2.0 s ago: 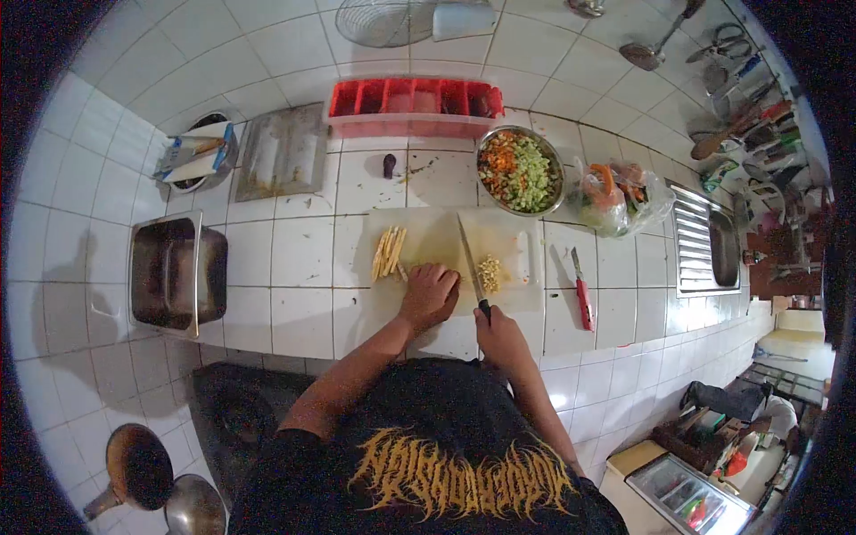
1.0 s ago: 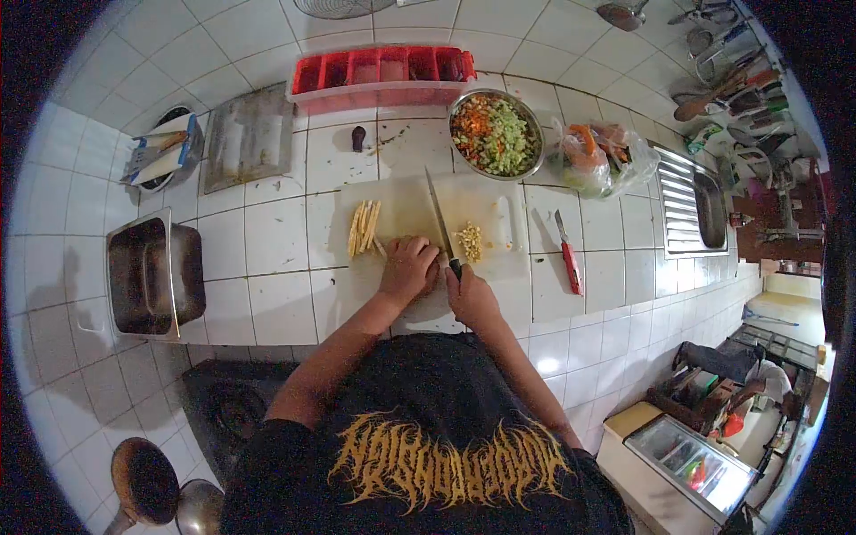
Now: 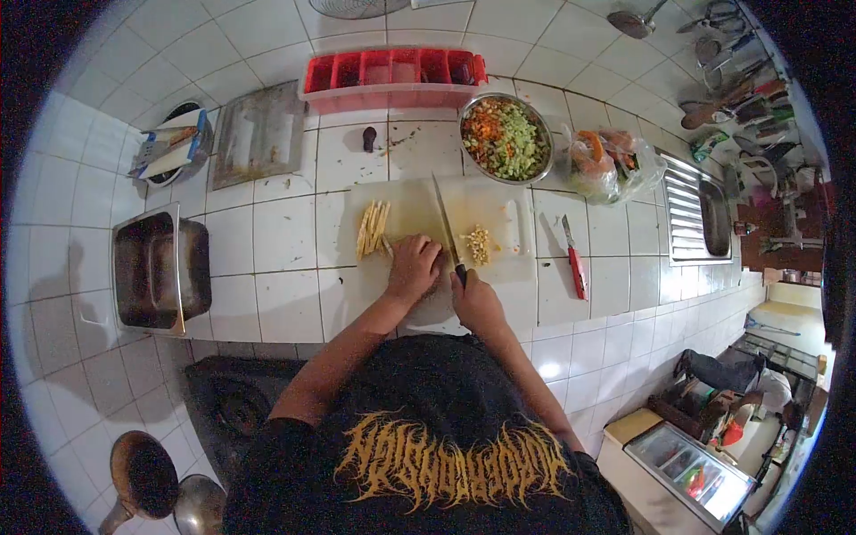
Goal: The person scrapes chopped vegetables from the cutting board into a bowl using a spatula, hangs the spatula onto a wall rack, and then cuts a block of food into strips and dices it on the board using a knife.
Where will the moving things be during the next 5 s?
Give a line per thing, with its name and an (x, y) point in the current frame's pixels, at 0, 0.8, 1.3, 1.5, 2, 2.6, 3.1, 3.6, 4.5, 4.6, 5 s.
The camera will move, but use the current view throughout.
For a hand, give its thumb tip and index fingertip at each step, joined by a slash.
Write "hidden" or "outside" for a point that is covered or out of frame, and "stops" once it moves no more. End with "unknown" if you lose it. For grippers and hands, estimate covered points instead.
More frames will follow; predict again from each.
large black-handled kitchen knife: (448, 230) (447, 233) (442, 225) (443, 235) (439, 228) (437, 232) (433, 231) (429, 232) (448, 229) (465, 231) (447, 243)
left hand: (439, 259)/(438, 249) (438, 258)/(439, 250) (435, 260)/(437, 250) (433, 258)/(436, 246) (431, 261)/(430, 251) (429, 263)/(430, 253) (429, 257)/(428, 247) (427, 263)/(427, 258) (429, 261)/(429, 250) (433, 259)/(432, 250) (401, 245)/(394, 240)
right hand: (453, 276)/(467, 282) (452, 279)/(466, 288) (450, 272)/(465, 280) (450, 283)/(465, 289) (447, 273)/(461, 282) (442, 279)/(459, 285) (445, 280)/(459, 286) (441, 278)/(453, 285) (457, 276)/(466, 280) (466, 271)/(476, 277) (459, 294)/(468, 295)

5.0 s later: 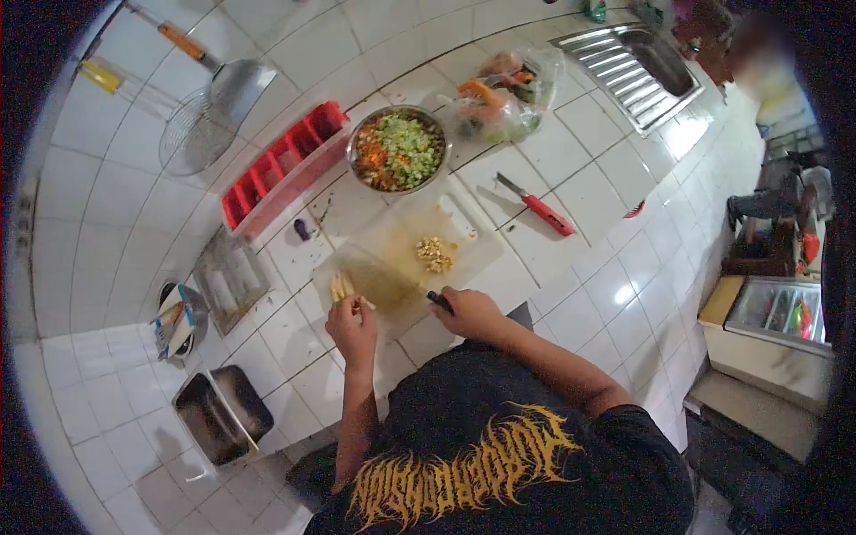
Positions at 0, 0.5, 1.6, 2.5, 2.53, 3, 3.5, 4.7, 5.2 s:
large black-handled kitchen knife: (401, 274) (410, 261) (408, 264) (400, 254) (398, 252) (409, 257) (403, 264) (391, 268) (390, 273)
bunch of pale yellow food strips: (342, 289) (344, 290) (372, 283) (410, 277) (411, 277) (413, 279) (411, 277) (407, 278) (404, 279)
left hand: (366, 300)/(359, 300) (359, 304)/(351, 308) (373, 298)/(363, 296) (407, 284)/(402, 277) (407, 285)/(402, 277) (408, 289)/(404, 280) (406, 288)/(400, 280) (403, 295)/(396, 286) (400, 293)/(392, 283)
right hand: (436, 310)/(450, 303) (441, 298)/(454, 291) (437, 297)/(451, 293) (424, 288)/(441, 286) (424, 288)/(442, 286) (434, 291)/(451, 289) (427, 299)/(444, 294) (416, 301)/(436, 295) (414, 306)/(436, 304)

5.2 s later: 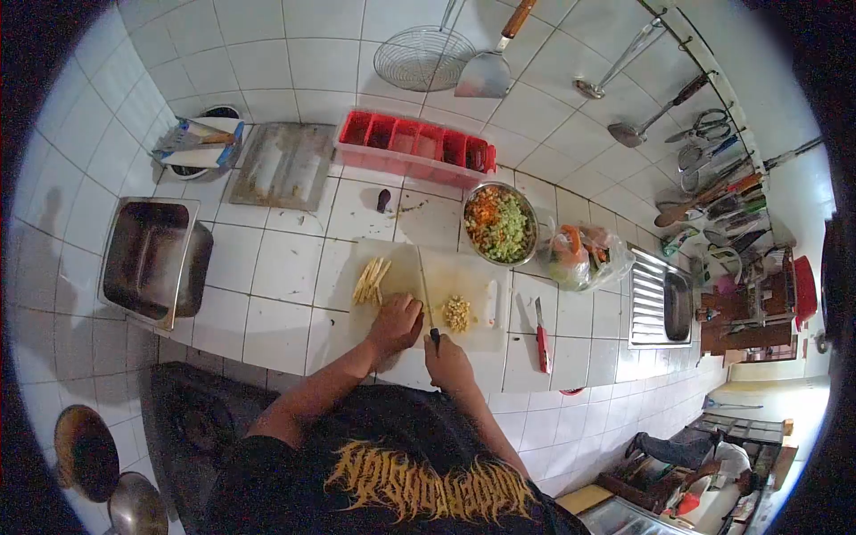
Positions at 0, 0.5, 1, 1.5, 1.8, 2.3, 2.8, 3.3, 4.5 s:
large black-handled kitchen knife: (428, 298) (425, 294) (423, 296) (421, 300) (419, 295) (417, 293) (415, 298) (414, 297) (456, 309)
right hand: (427, 336)/(437, 347) (424, 334)/(436, 342) (421, 334)/(431, 345) (420, 339)/(432, 346) (419, 336)/(430, 344) (418, 334)/(426, 339) (413, 341)/(425, 345) (415, 334)/(424, 345) (451, 349)/(456, 349)

